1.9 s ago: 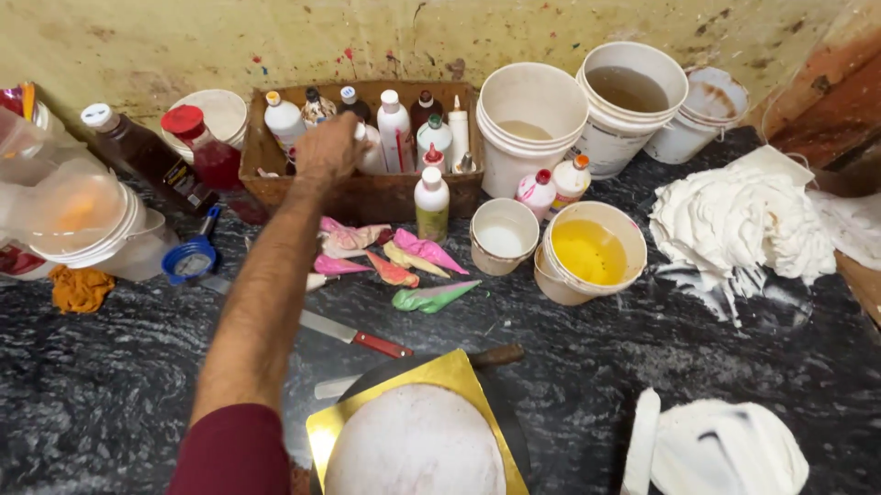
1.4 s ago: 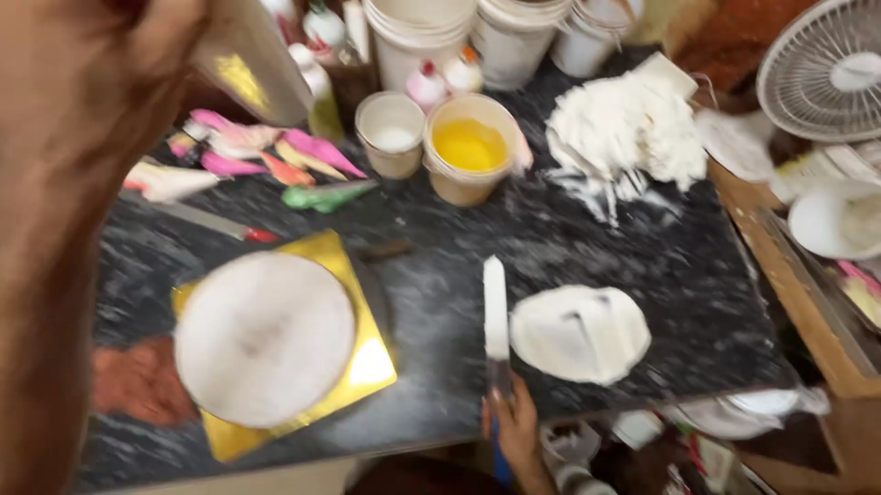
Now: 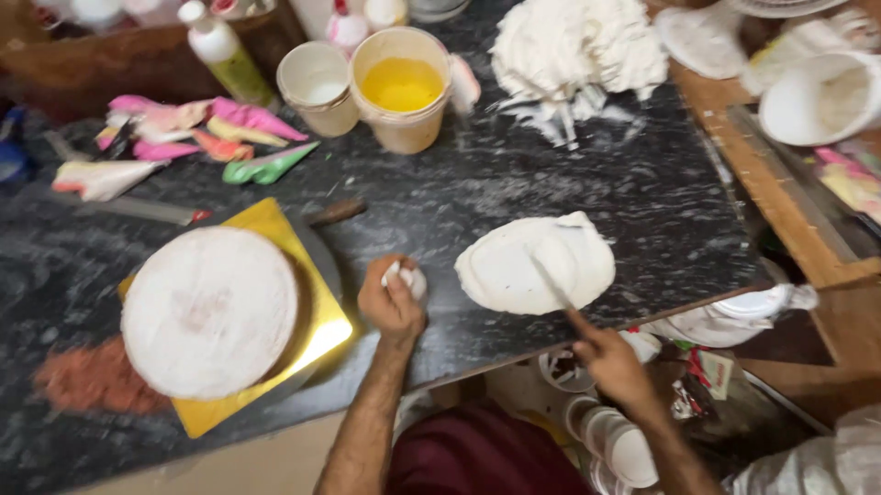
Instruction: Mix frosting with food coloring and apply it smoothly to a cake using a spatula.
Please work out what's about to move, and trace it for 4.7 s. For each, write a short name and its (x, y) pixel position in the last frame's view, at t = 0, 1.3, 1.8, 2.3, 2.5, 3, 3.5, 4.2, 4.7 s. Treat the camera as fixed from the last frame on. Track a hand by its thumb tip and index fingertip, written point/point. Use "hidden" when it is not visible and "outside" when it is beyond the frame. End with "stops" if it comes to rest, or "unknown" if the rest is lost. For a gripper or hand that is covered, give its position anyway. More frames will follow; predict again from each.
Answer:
white-capped food coloring bottle: (405, 285) (514, 264) (323, 314) (303, 169) (329, 121) (293, 103) (273, 104) stops
blue-handled metal icing spatula: (566, 305) (655, 373) (492, 70) (618, 263) (627, 311) (554, 301) (530, 314) (522, 318) (590, 313)
small batch of frosting: (535, 264) (530, 256) (530, 256) (530, 256) (530, 256) (533, 256) (538, 245) (530, 241) (534, 248)
left hand: (399, 270)/(403, 256) (512, 272)/(503, 215) (404, 269)/(344, 222) (362, 156)/(306, 129) (356, 113)/(310, 81) (338, 109)/(274, 81) (378, 364)/(342, 329) (364, 405)/(311, 329) (367, 406)/(311, 327)
right hand: (578, 345)/(576, 312) (658, 412)/(661, 376) (520, 124)/(523, 72) (627, 311)/(624, 269) (645, 367)/(636, 331) (567, 345)/(570, 316) (546, 336)/(539, 312) (548, 361)/(527, 325) (598, 346)/(588, 311)

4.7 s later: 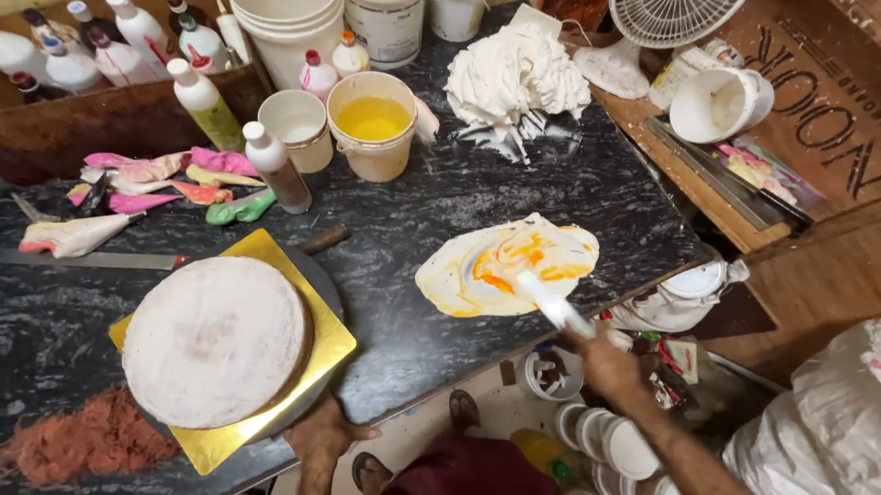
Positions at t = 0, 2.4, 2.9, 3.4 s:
blue-handled metal icing spatula: (567, 316) (573, 264) (554, 265) (511, 272)
small batch of frosting: (507, 267) (516, 245) (520, 249) (518, 256)
right hand: (580, 345)/(565, 315) (565, 288)/(565, 274) (547, 281)/(547, 275) (514, 292)/(517, 303)

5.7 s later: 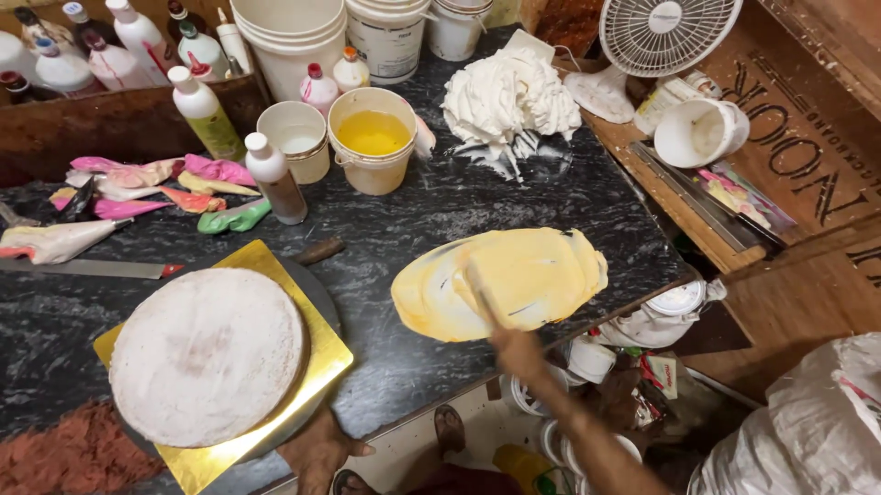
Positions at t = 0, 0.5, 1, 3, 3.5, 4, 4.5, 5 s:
blue-handled metal icing spatula: (489, 313) (459, 345) (418, 372) (556, 342) (563, 332) (562, 331) (566, 318) (520, 324)
small batch of frosting: (500, 283) (507, 298) (496, 306) (504, 296) (497, 296) (497, 300) (488, 297) (482, 303)
right hand: (510, 334)/(506, 325) (486, 378)/(480, 372) (441, 374)/(459, 389) (569, 383)/(554, 345) (564, 373)/(555, 340) (557, 371)/(545, 346) (552, 359)/(547, 344) (526, 355)/(522, 324)

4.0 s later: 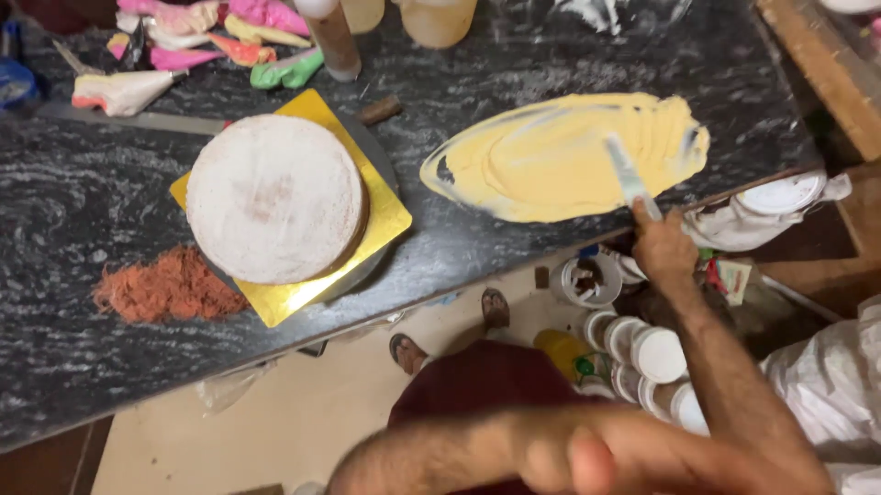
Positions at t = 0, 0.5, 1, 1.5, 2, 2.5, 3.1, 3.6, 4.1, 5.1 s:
blue-handled metal icing spatula: (637, 193) (642, 182) (591, 184) (708, 192) (471, 212) (605, 193) (597, 195) (652, 190) (633, 164) (670, 171)
small batch of frosting: (567, 157) (556, 156) (550, 159) (538, 166) (542, 116) (534, 135) (525, 136) (544, 153) (546, 150) (538, 146)
left hand: (579, 435)/(682, 460) (394, 268)/(375, 263) (379, 255)/(355, 245) (382, 260)/(358, 252) (385, 245)/(361, 235) (381, 231)/(366, 243) (388, 228)/(374, 250) (388, 230)/(365, 236) (389, 230)/(375, 249) (391, 231)/(372, 238)
right hand: (624, 234)/(614, 208) (618, 224)/(615, 209) (591, 216)/(593, 183) (704, 221)/(713, 202) (485, 246)/(493, 212) (617, 234)/(613, 202) (627, 222)/(604, 191) (639, 227)/(629, 198) (618, 203)/(615, 185) (668, 199)/(663, 181)

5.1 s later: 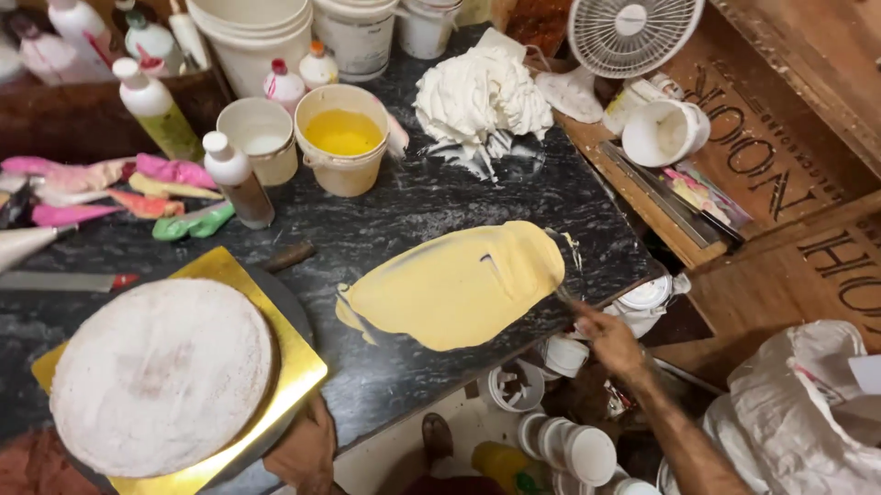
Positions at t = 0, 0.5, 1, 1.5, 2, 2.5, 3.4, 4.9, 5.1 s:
blue-handled metal icing spatula: (566, 297) (550, 251) (490, 286) (452, 340) (484, 345) (496, 348) (433, 352) (556, 293) (569, 288)
small batch of frosting: (454, 286) (457, 259) (452, 268) (463, 281) (465, 276) (469, 284) (462, 283) (479, 254) (486, 257)
right hand: (571, 322)/(562, 306) (545, 281)/(542, 270) (504, 304)/(499, 299) (480, 377)/(479, 360) (497, 367)/(499, 363) (544, 329)/(542, 310) (458, 373)/(445, 341) (563, 341)/(555, 303) (575, 333)/(577, 300)

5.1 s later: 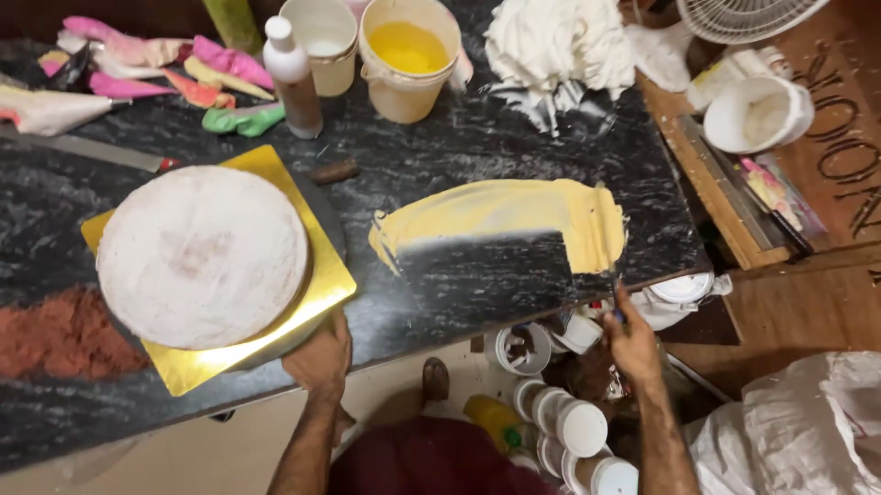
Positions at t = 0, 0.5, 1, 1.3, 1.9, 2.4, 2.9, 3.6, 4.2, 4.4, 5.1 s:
blue-handled metal icing spatula: (613, 268) (421, 274) (542, 279) (548, 272) (648, 280) (509, 262) (652, 268) (563, 256) (580, 260) (626, 248) (612, 256)
small batch of frosting: (530, 216) (581, 226) (580, 218) (577, 218) (572, 228) (556, 221) (561, 222) (553, 221) (534, 236) (533, 232) (536, 228)
left hand: (340, 307)/(313, 307) (332, 312)/(314, 315) (335, 298)/(317, 307) (332, 296)/(317, 305) (328, 299)/(313, 313) (336, 301)/(319, 304) (332, 301)/(316, 318) (334, 300)/(318, 323) (338, 301)/(318, 310) (338, 299)/(318, 310) (331, 304)/(315, 330)
right hand: (605, 315)/(617, 283) (446, 317)/(453, 284) (541, 332)/(546, 297) (552, 318)/(549, 300) (642, 306)/(656, 280) (527, 303)/(528, 277) (651, 306)/(654, 278) (587, 307)/(578, 268) (598, 302)/(587, 266) (625, 286)/(624, 264) (624, 294)/(612, 268)

